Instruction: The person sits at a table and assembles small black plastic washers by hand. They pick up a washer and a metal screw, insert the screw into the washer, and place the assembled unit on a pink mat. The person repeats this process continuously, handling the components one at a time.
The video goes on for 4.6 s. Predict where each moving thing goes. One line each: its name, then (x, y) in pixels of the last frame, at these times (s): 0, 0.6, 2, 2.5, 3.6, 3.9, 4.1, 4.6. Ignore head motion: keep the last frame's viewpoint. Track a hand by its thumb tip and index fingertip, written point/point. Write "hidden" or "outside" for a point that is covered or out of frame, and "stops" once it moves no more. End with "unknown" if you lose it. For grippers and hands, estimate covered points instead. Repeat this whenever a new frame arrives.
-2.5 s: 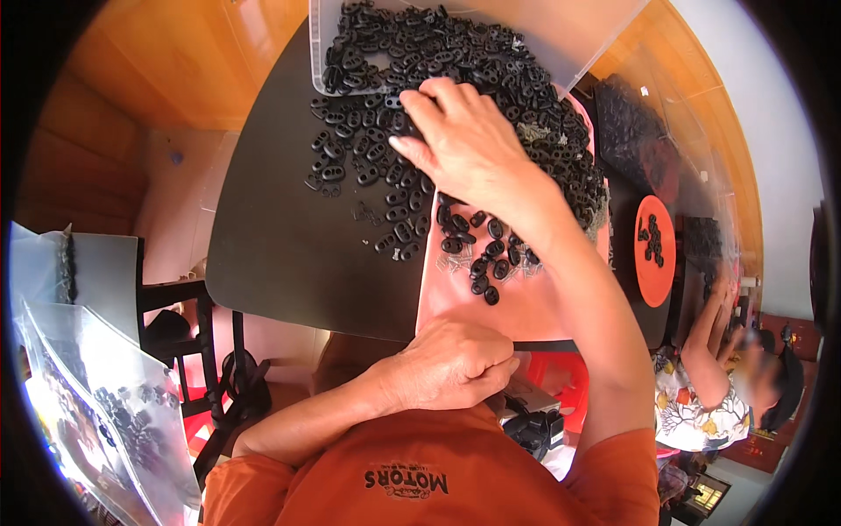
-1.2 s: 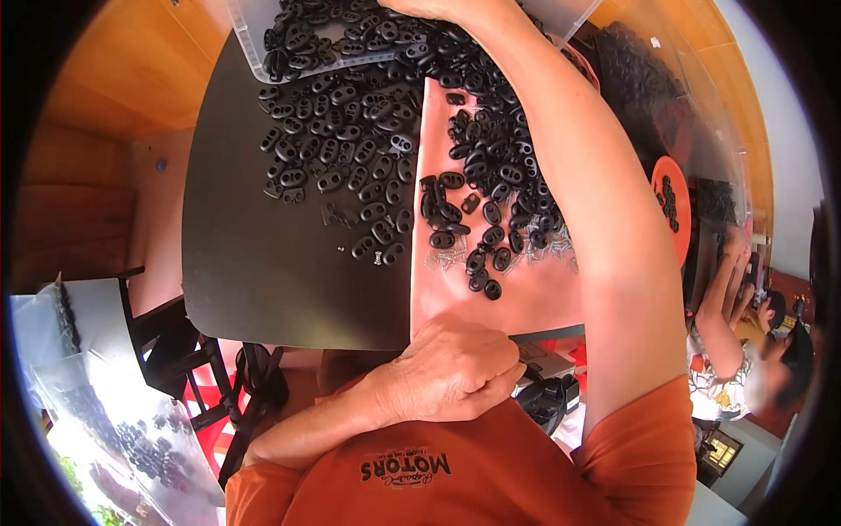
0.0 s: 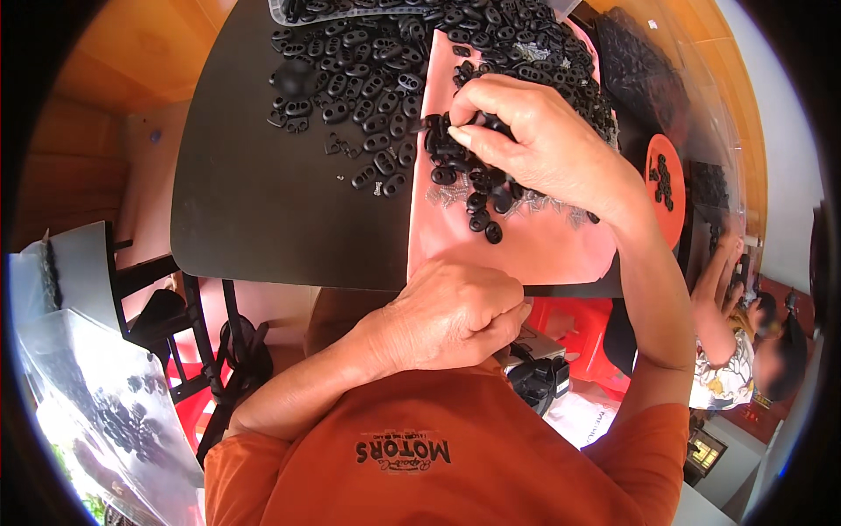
handful of black plastic parts: (484, 126) (481, 148) hidden hidden hidden hidden hidden hidden
right hand: (466, 130)/(469, 120) (503, 163)/(508, 145) outside outside outside outside outside outside

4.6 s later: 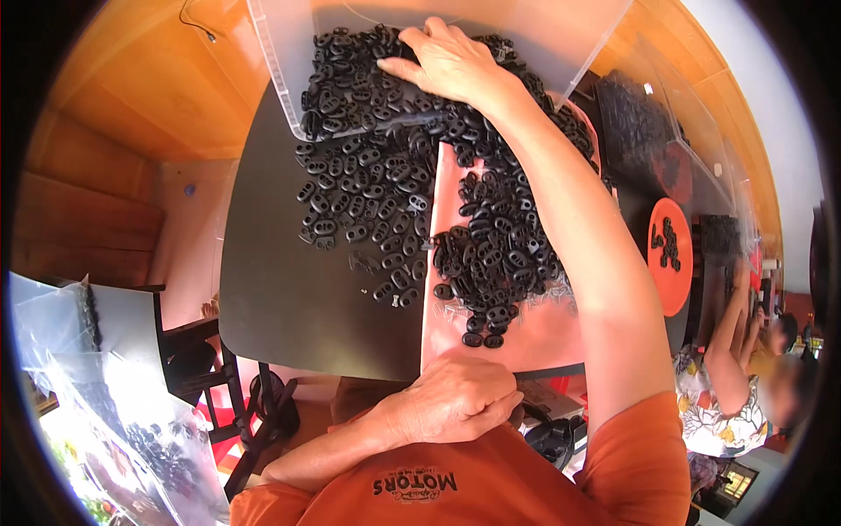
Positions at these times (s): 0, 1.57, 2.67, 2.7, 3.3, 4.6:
left hand: (515, 395)/(489, 400) (506, 383)/(484, 390) (493, 384)/(482, 388) (494, 384)/(483, 388) (484, 382)/(473, 385) (487, 381)/(477, 381)
right hand: (385, 68)/(411, 38) (495, 292)/(485, 278) (507, 323)/(500, 315) (502, 327)/(494, 319) (492, 323)/(488, 315) (490, 319)/(479, 313)

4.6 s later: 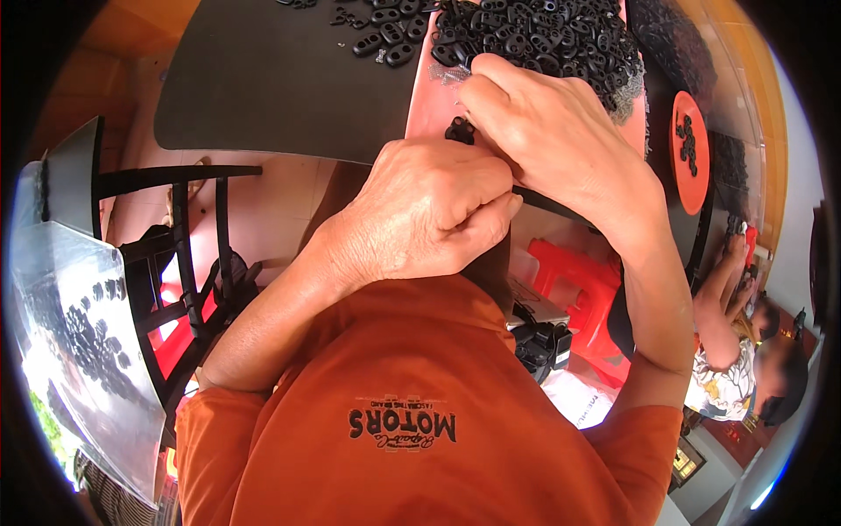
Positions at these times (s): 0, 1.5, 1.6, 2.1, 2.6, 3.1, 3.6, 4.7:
left hand: (495, 201)/(481, 199) (541, 208)/(541, 203) (543, 211)/(539, 206) (525, 203)/(543, 188) (498, 180)/(503, 185) (510, 178)/(517, 180) (521, 187)/(534, 183) (541, 72)/(527, 58)
right hand: (502, 125)/(493, 102) (561, 177)/(564, 204) (562, 182)/(563, 210) (551, 201)/(553, 210) (543, 56)/(530, 34) (558, 168)/(563, 175) (549, 182)/(562, 182) (592, 141)/(590, 152)

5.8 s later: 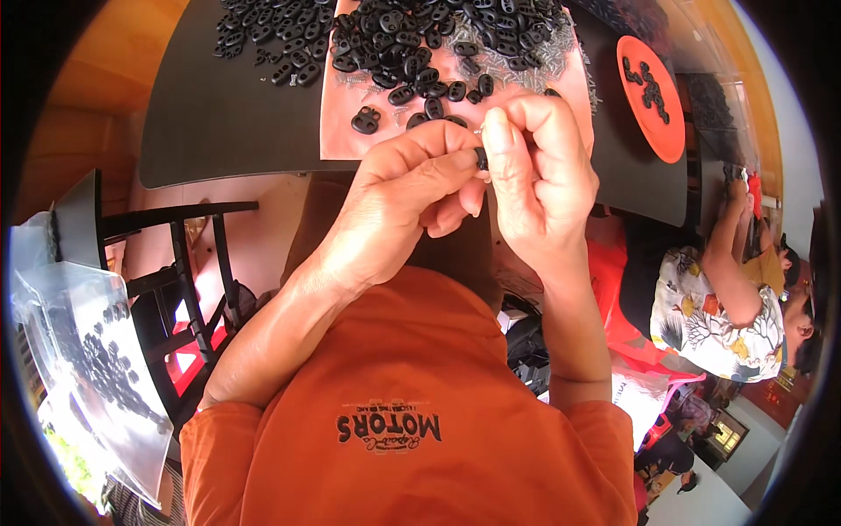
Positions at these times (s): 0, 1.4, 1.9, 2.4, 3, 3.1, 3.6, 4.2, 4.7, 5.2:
black plastic cord lock insert: (481, 158) (430, 166) hidden hidden (424, 188) (420, 191) (415, 200) (412, 200) (432, 175) (424, 168)
small metal spring: hidden (440, 172) hidden hidden hidden hidden (438, 198) (414, 204) hidden hidden
left hand: (469, 148)/(481, 162) (422, 172)/(441, 188) (438, 189)/(455, 222) (440, 214)/(430, 234) (431, 202)/(435, 235) (432, 202)/(430, 244) (411, 210)/(420, 251) (407, 214)/(419, 246) (440, 191)/(431, 195) (426, 181)/(444, 184)
right hand: (483, 127)/(496, 131) (445, 158)/(462, 159) (432, 154)/(444, 143) (405, 163)/(415, 158) (421, 160)/(431, 156) (417, 164)/(426, 163) (440, 173)/(460, 182) (408, 180)/(426, 184) (441, 163)/(458, 168) (443, 165)/(446, 161)

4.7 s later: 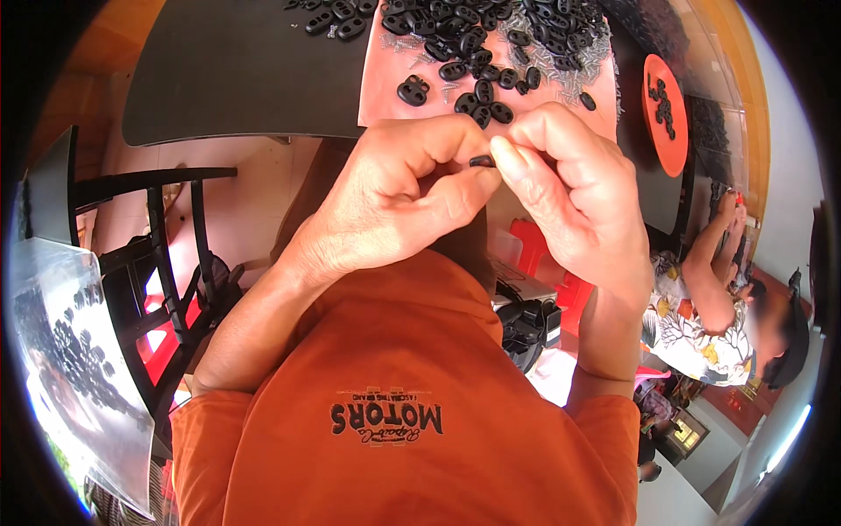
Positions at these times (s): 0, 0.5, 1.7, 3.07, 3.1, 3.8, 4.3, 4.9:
black plastic cord lock insert: (482, 162) (479, 154) (499, 163) (478, 119) (478, 120) (486, 137) (487, 139) (490, 127)
small metal spring: hidden hidden hidden (495, 121) (495, 122) (503, 143) (504, 140) (507, 132)
black oval plastic shell: (532, 78) (532, 78) (532, 78) (533, 91) (533, 91) (519, 94) (504, 97) (510, 105)
left hand: (491, 180)/(477, 183) (484, 168)/(495, 173) (497, 172)/(500, 193) (464, 127)/(464, 132) (464, 127)/(464, 132) (480, 145)/(483, 149) (478, 141)/(481, 161) (486, 134)/(493, 142)
right hand: (501, 152)/(514, 160) (504, 155)/(504, 151) (513, 161)/(533, 168) (538, 102)/(544, 91) (538, 101)/(544, 91) (505, 107)/(502, 119) (512, 102)/(502, 94) (503, 118)/(519, 117)

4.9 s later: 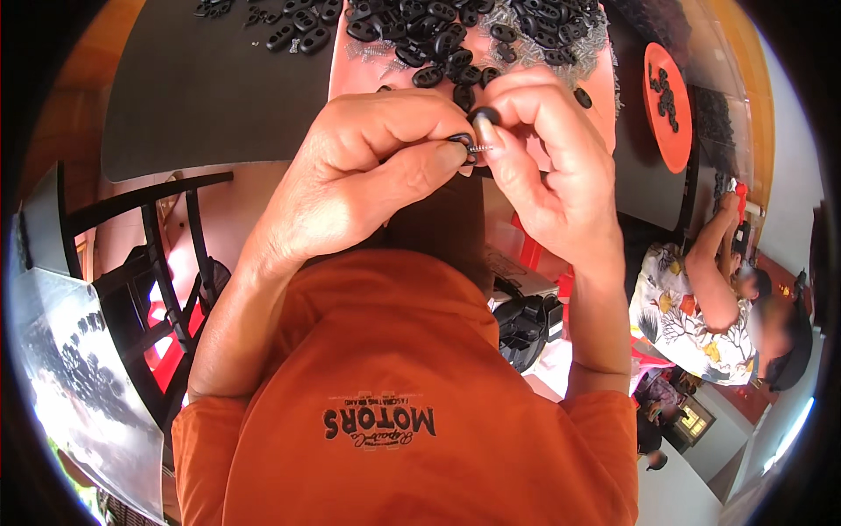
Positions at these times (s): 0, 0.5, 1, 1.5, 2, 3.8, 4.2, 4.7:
black plastic cord lock insert: (461, 145) (463, 164) (453, 135) (458, 139) (468, 125) (462, 142) (447, 148) (460, 138)
small metal spring: (481, 149) (482, 166) (472, 134) (477, 135) (485, 120) (478, 138) (461, 147) (473, 134)
black oval plastic shell: (484, 117) (478, 123) (505, 105) (494, 79) (477, 97) (480, 123) (466, 125) (477, 123)
left hand: (456, 153)/(466, 161) (452, 167)/(452, 187) (432, 135)/(457, 152) (448, 136)/(468, 152) (459, 129)/(470, 142) (442, 140)/(428, 171) (431, 146)/(421, 172) (443, 139)/(440, 162)
right hand: (478, 130)/(496, 129) (495, 135)/(471, 102) (504, 115)/(491, 95) (522, 58)/(498, 49) (483, 102)/(478, 101) (488, 123)/(500, 141) (472, 127)/(488, 145) (483, 123)/(501, 141)

